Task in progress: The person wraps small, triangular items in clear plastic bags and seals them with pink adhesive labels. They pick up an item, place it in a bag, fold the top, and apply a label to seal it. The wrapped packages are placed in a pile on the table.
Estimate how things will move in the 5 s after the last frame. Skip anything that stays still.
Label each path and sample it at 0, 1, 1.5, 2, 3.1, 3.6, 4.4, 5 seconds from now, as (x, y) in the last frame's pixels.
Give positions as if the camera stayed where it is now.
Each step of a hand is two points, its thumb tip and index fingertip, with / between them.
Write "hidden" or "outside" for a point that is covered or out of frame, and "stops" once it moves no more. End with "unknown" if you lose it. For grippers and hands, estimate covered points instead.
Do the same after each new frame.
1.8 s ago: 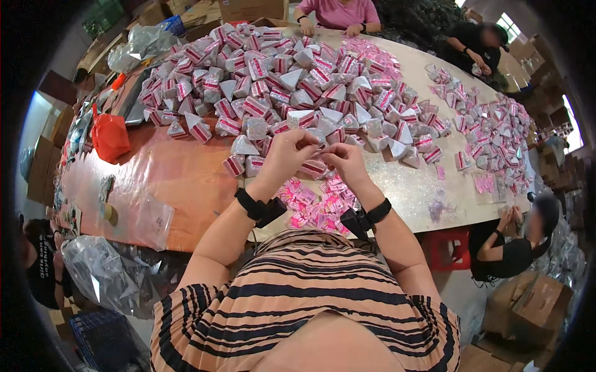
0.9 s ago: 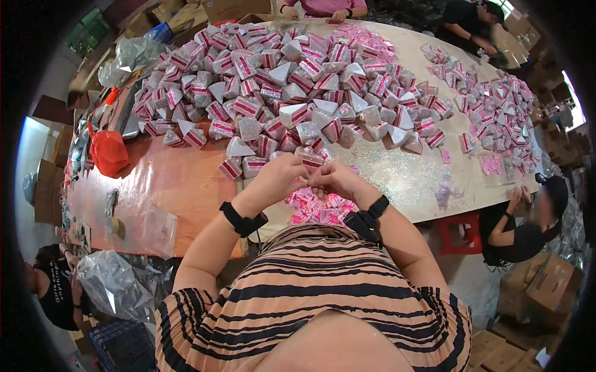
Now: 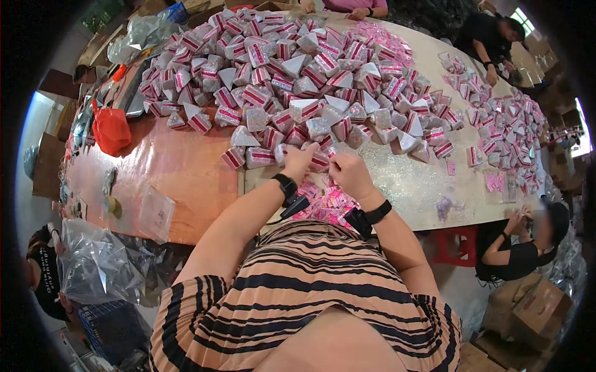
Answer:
silver and pink cake-slice ornament: (284, 154) (320, 148) (321, 145) (321, 144) (322, 148) (324, 159) hidden hidden
small pink label tag: (332, 154) (333, 158) (333, 160) (331, 161) (333, 163) (327, 179) hidden hidden
left hand: (314, 145)/(303, 153) (311, 149)/(309, 134) (316, 152)/(311, 133) (321, 151)/(314, 132) (318, 150)/(313, 133) (316, 162)/(315, 145) (308, 186)/(309, 179) (326, 220)/(349, 208)
right hand: (332, 166)/(334, 165) (339, 157)/(342, 155) (339, 158)/(343, 156) (340, 158)/(342, 156) (339, 159)/(339, 160) (329, 172)/(333, 175) (387, 209)/(388, 205) (358, 228)/(363, 225)

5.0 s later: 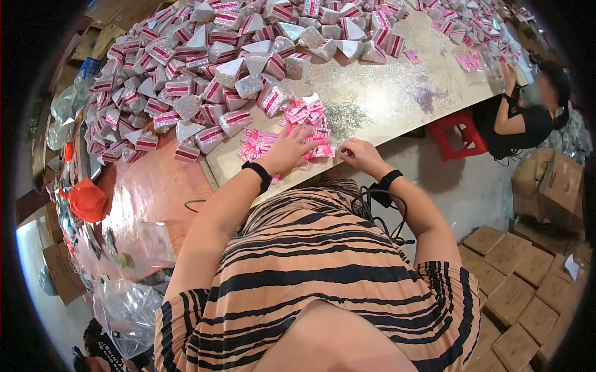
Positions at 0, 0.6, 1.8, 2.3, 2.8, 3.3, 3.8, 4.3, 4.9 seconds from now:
small pink label tag: hidden hidden (305, 112) (303, 100) (277, 90) (279, 91) (270, 96) (268, 97) (279, 106)
left hand: (306, 163)/(321, 141) (318, 156)/(324, 145) (305, 121)/(303, 113) (293, 103)/(303, 97) (269, 95)/(282, 88) (273, 100)/(279, 87) (264, 79)/(262, 76) (259, 87)/(258, 88) (260, 117)/(257, 112)
right hand: (342, 156)/(346, 151) (376, 126)/(376, 122) (367, 112)/(370, 111) (316, 108)/(315, 94) (306, 96)/(301, 84) (295, 80)/(298, 68) (292, 72)/(292, 65) (273, 80)/(269, 81) (269, 113)/(274, 117)

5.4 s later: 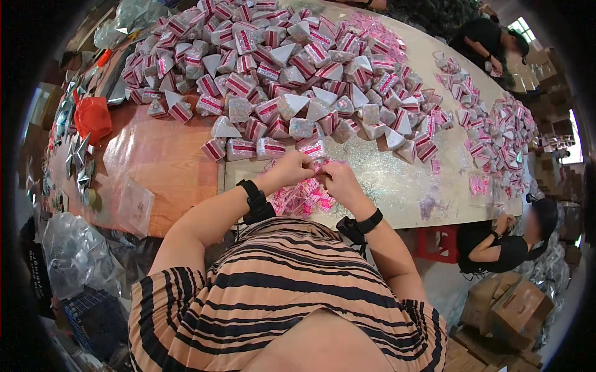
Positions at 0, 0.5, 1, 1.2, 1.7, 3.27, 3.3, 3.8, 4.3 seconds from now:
silver and pink cake-slice ornament: (312, 149) (321, 146) (323, 145) (321, 143) (318, 146) (318, 150) (318, 151) (311, 161) (494, 124)
small pink label tag: (319, 167) (344, 167) (338, 155) (334, 154) (331, 162) hidden hidden hidden (488, 142)
left hand: (313, 174)/(309, 173) (330, 164)/(328, 145) (326, 142)/(321, 128) (319, 135)/(316, 124) (322, 137)/(314, 126) (309, 145)/(304, 133) (309, 146)/(305, 133) (309, 156)/(304, 144) (302, 151)/(302, 143)
right hand: (322, 176)/(320, 174) (355, 160)/(354, 159) (350, 155)/(351, 154) (342, 151)/(344, 149) (340, 154)/(342, 151) (330, 157)/(334, 160) (330, 157)/(334, 161) (320, 168)/(325, 171) (492, 137)/(493, 137)

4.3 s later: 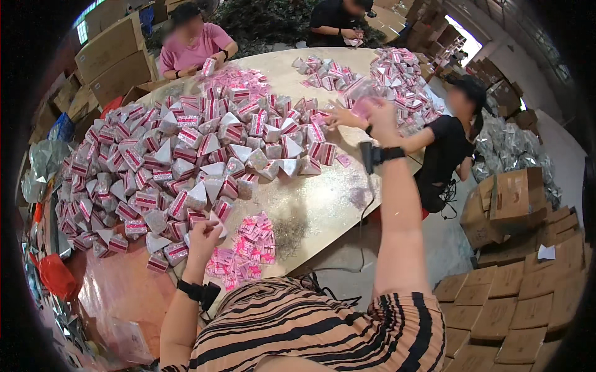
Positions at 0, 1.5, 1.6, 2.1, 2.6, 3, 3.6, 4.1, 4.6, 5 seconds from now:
left hand: (218, 229)/(215, 223) (238, 250)/(236, 245) (241, 248)/(239, 245) (259, 223)/(260, 226) (227, 226)/(228, 229) (231, 240)/(230, 241) (237, 239)/(234, 238) (239, 222)/(237, 221) (234, 240)/(231, 243) (236, 236)/(236, 242)
right hand: (363, 101)/(365, 101) (318, 237)/(319, 236) (315, 235)/(316, 234) (267, 226)/(267, 221) (285, 225)/(284, 222) (277, 237)/(280, 234) (278, 215)/(278, 219) (247, 225)/(248, 228) (251, 239)/(249, 238) (251, 233)/(252, 232)

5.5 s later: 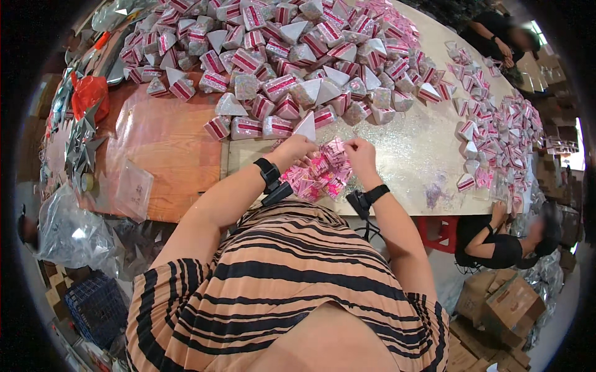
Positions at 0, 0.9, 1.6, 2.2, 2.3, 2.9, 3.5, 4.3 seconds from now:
small pink label tag: (339, 146) (345, 141) (334, 150) (324, 157) (322, 156) (335, 154) (349, 151) (319, 126)
left hand: (319, 147)/(314, 152) (337, 134)/(339, 127) (323, 156)/(336, 146) (312, 165)/(313, 160) (313, 164)/(312, 159) (318, 157)/(316, 163) (314, 135)/(316, 115) (286, 91)/(313, 104)
right hand: (345, 146)/(347, 146) (353, 135)/(353, 136) (330, 153)/(327, 156) (322, 166)/(321, 170) (322, 165)/(320, 166) (327, 164)/(326, 162) (352, 144)/(353, 146) (325, 128)/(327, 124)

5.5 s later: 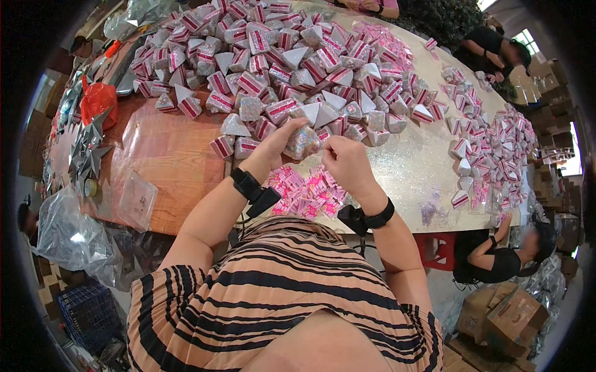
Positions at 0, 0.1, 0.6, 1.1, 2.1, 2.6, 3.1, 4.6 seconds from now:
silver and pink cake-slice ornament: (302, 142) (301, 143) (301, 142) (308, 140) (308, 124) (307, 125) (305, 128) (310, 129)
left hand: (305, 118)/(312, 132) (305, 119)/(311, 133) (305, 119)/(311, 130) (305, 121)/(311, 118) (309, 147)/(308, 107) (310, 153)/(309, 107) (307, 153)/(304, 107) (309, 151)/(303, 109)

